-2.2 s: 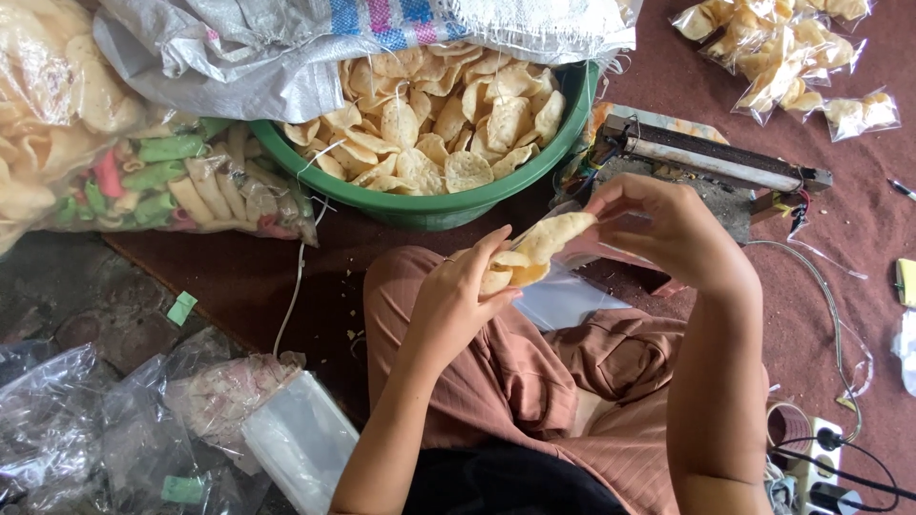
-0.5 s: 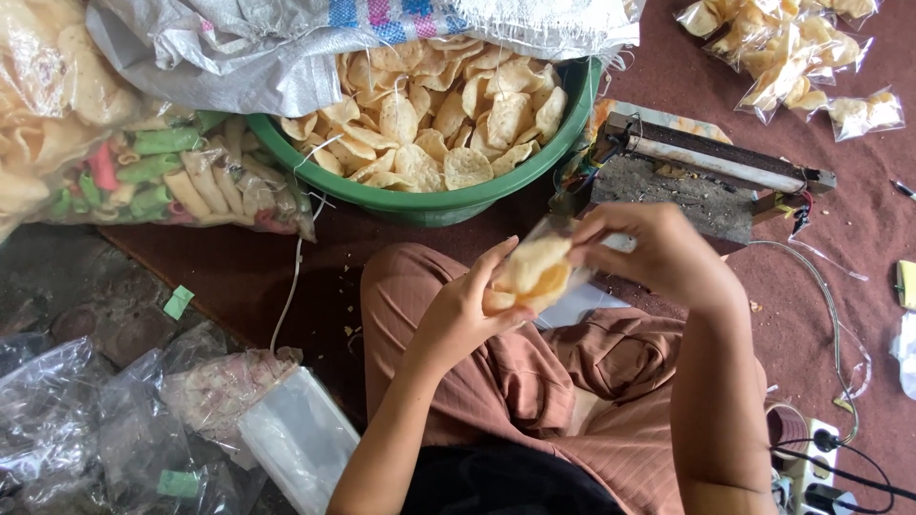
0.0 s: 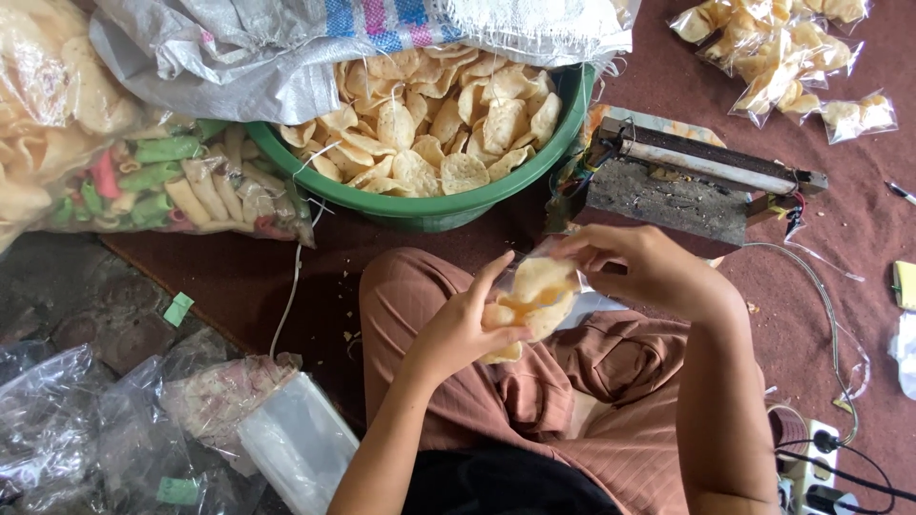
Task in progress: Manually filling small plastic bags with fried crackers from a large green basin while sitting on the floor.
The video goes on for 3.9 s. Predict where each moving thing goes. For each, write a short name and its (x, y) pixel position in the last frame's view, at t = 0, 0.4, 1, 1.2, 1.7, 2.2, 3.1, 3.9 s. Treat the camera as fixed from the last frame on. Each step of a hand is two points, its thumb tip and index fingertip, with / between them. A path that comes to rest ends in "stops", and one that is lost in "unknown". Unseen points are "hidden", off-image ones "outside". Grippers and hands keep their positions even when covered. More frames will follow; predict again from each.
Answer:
small clear plastic bag of crackers: (532, 298) (545, 283) (532, 266) (532, 270) (530, 269) (470, 284) (420, 267) (425, 272)
left hand: (524, 340)/(508, 255) (522, 323)/(504, 238) (528, 303)/(499, 231) (521, 303)/(499, 233) (521, 301)/(510, 240) (482, 300)/(460, 255) (397, 281)/(437, 248) (401, 284)/(435, 250)
right hand: (588, 277)/(564, 247) (591, 263)/(581, 241) (569, 246)/(569, 237) (593, 257)/(564, 233) (572, 247)/(564, 233) (516, 228)/(510, 207) (450, 148)/(445, 146) (497, 111)/(492, 99)

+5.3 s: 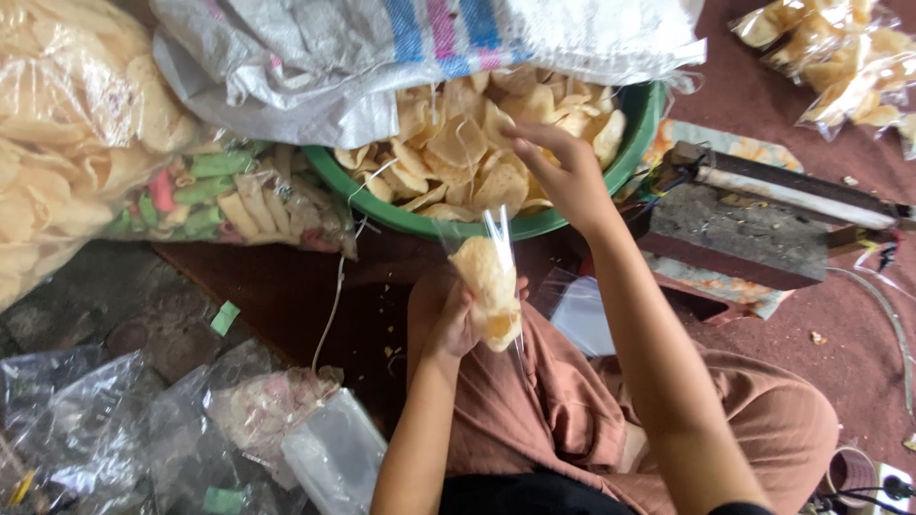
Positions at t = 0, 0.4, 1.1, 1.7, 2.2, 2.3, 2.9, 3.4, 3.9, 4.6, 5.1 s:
small clear plastic bag of crackers: (487, 283) (592, 332) (664, 353) (711, 365) (714, 333) (716, 334) (701, 326) (701, 328) (697, 334) (660, 338) (690, 329)
pale fried cracker: (498, 126) (666, 303) (705, 319) (743, 339) (713, 329) (716, 332) hidden hidden hidden hidden hidden
left hand: (477, 288)/(492, 258) (592, 355)/(600, 291) (712, 309)/(708, 286) (715, 387)/(729, 289) (698, 346)/(706, 304) (696, 331)/(701, 326) (687, 315)/(685, 315) (689, 321)/(683, 320) (683, 324)/(677, 324) (674, 322)/(671, 321) (695, 323)/(688, 322)
right hand: (514, 142)/(505, 130) (679, 268)/(675, 256) (718, 308)/(731, 303) (767, 328)/(778, 326) (775, 325)/(769, 315) (764, 326)/(761, 315) (726, 336)/(731, 337) (730, 339)/(732, 339) (725, 346)/(728, 347) (745, 341)/(742, 334) (698, 358)/(714, 334)

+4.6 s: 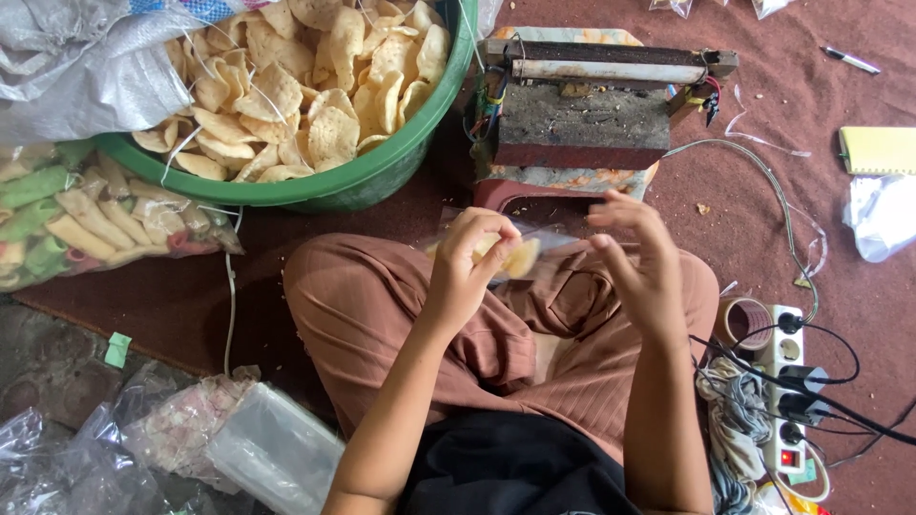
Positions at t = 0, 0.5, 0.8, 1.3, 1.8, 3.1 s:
small clear plastic bag of crackers: (508, 255) (531, 238) (527, 251) (540, 239) (559, 228) (579, 239)
left hand: (517, 236)/(515, 236) (528, 231)/(525, 232) (527, 221)/(526, 223) (517, 221)/(518, 223) (507, 218)/(506, 224) (549, 208)/(553, 208)
right hand: (586, 236)/(584, 230) (551, 264)/(555, 237) (547, 261)/(559, 249) (597, 231)/(615, 188) (630, 220)/(626, 219) (629, 227)/(636, 229)

